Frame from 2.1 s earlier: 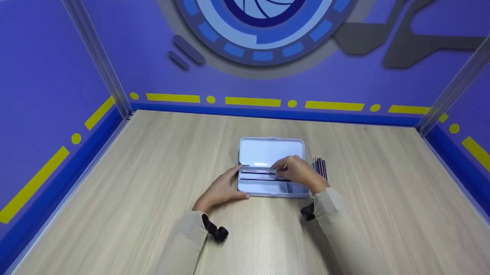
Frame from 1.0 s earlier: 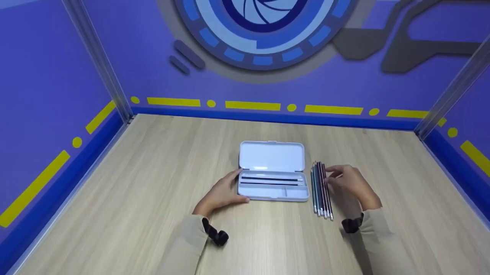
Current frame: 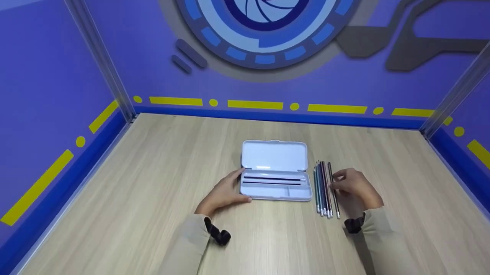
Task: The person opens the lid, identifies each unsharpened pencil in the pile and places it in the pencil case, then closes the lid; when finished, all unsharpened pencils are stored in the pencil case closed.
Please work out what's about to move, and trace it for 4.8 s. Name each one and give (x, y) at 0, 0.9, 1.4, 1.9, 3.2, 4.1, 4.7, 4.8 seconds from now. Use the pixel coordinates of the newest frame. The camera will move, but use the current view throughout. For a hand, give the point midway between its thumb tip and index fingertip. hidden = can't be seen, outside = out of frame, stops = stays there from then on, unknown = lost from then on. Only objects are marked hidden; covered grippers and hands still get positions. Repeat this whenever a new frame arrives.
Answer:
dark unsharpened pencil: (334, 190) (337, 187) (332, 178) (318, 163) (274, 171) (271, 179) stops
right hand: (334, 184) (334, 181) (330, 172) (318, 162) (273, 174) (277, 179) (280, 180) (282, 180)

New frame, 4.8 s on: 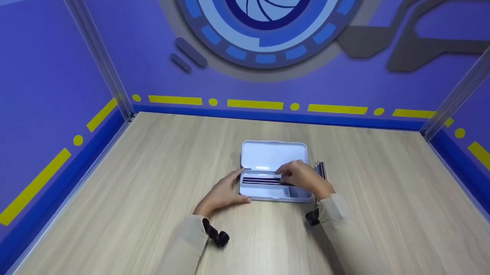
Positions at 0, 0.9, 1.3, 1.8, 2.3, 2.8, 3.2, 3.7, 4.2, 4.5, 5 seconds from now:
red unsharpened pencil: (327, 191) (327, 191) (327, 191) (330, 191) (333, 190) (333, 190) (334, 191) (333, 186) (323, 166) (308, 158) (283, 160)
right hand: (281, 181) (317, 176) (324, 179) (330, 183) (332, 184) (332, 185) (332, 185) (332, 181) (321, 165) (309, 160) (284, 163)

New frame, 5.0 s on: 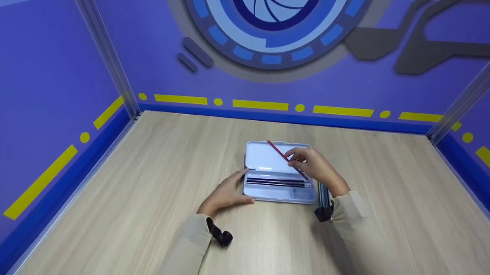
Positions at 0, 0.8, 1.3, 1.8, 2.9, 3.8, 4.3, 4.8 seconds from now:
red unsharpened pencil: (288, 160) (278, 173) (277, 183) stops
dark blue unsharpened pencil: (328, 192) (328, 192) (328, 192) (328, 192) (328, 192) (337, 188) (324, 164) (304, 157)
right hand: (289, 164) (279, 175) (284, 177) (304, 175) (331, 187) (334, 181) (323, 161) (303, 157)

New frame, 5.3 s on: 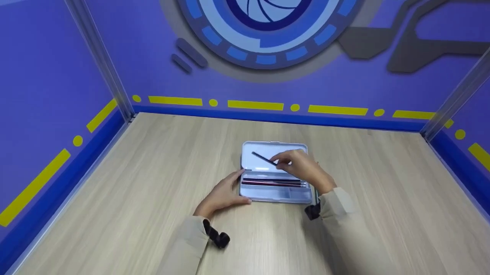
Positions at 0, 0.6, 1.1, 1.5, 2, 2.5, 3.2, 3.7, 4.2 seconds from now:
white hinged pencil case: (275, 172) (275, 172) (275, 172) (275, 172) (275, 172) (276, 172) (276, 173) (276, 180) (275, 185)
dark blue unsharpened pencil: (278, 166) (274, 176) (274, 178) (274, 178) (274, 178) (274, 178) (274, 178) (274, 178) hidden
right hand: (276, 167) (272, 175) (288, 166) (299, 152) (288, 146) (284, 149) (287, 154) (289, 167) (284, 183)

